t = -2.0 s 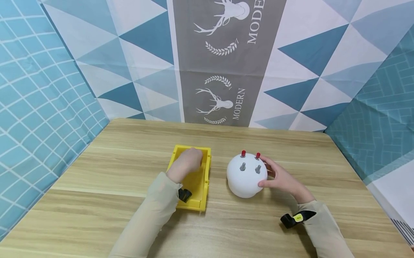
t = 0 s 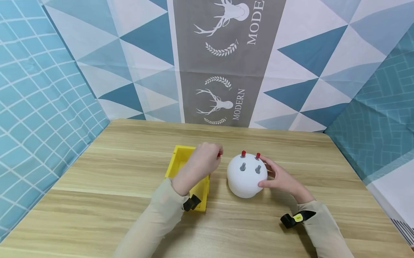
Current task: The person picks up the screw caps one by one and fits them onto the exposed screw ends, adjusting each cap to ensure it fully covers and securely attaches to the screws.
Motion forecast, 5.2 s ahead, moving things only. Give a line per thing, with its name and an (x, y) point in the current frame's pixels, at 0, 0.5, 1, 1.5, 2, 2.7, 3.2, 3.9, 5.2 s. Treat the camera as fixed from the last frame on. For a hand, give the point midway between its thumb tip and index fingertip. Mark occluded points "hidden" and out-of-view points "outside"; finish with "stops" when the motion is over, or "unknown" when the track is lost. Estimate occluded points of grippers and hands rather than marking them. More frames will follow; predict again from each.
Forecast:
red screw cap: (219, 155) (227, 154) (231, 154) (238, 154) (246, 158) (255, 162) (258, 162) hidden hidden
left hand: (215, 156) (225, 156) (230, 155) (238, 156) (246, 159) (256, 163) (258, 162) (260, 165) (260, 167)

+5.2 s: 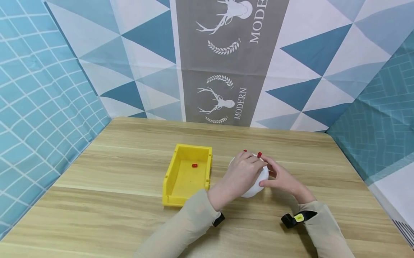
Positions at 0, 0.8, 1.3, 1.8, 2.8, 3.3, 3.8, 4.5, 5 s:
left hand: (261, 166) (249, 162) (218, 151) (199, 150) (195, 168) (193, 173) (194, 172) (197, 161) (211, 159)

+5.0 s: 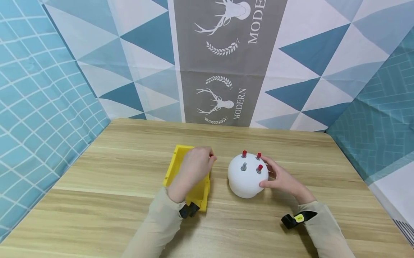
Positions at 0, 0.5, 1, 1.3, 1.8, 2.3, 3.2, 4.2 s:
red screw cap: hidden (226, 156) (239, 157) (242, 159) (244, 160) (245, 162) hidden (244, 164)
left hand: (211, 160) (228, 160) (240, 162) (243, 162) (246, 162) (246, 164) (245, 166) (219, 168)

